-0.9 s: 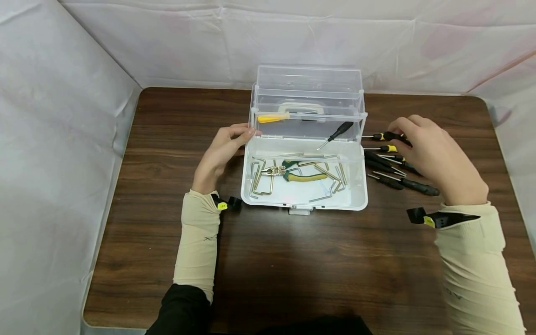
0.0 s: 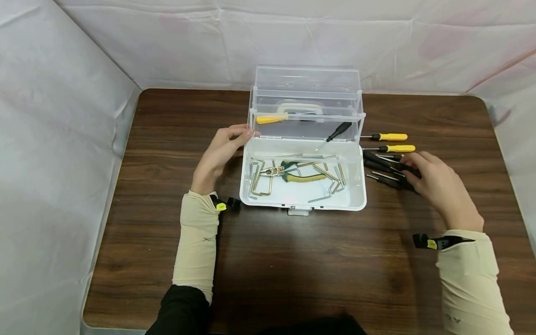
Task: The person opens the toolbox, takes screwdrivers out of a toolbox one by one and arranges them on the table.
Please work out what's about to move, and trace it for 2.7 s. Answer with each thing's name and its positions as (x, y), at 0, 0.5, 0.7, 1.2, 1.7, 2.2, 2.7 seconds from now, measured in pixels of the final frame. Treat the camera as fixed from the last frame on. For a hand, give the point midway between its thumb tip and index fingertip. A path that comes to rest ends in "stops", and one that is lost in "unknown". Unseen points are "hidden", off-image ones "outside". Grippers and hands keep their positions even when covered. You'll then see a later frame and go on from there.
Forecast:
right hand: (406, 168) (402, 171) (402, 171) (388, 147) (364, 128) (358, 132) (357, 131)

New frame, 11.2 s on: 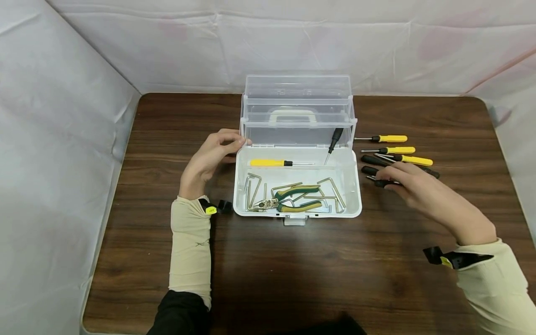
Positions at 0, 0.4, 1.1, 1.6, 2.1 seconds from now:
small black screwdriver: (386, 183) (384, 193) (382, 196) (381, 196) hidden
right hand: (382, 185) (378, 193) (375, 196) (375, 183) (339, 168)

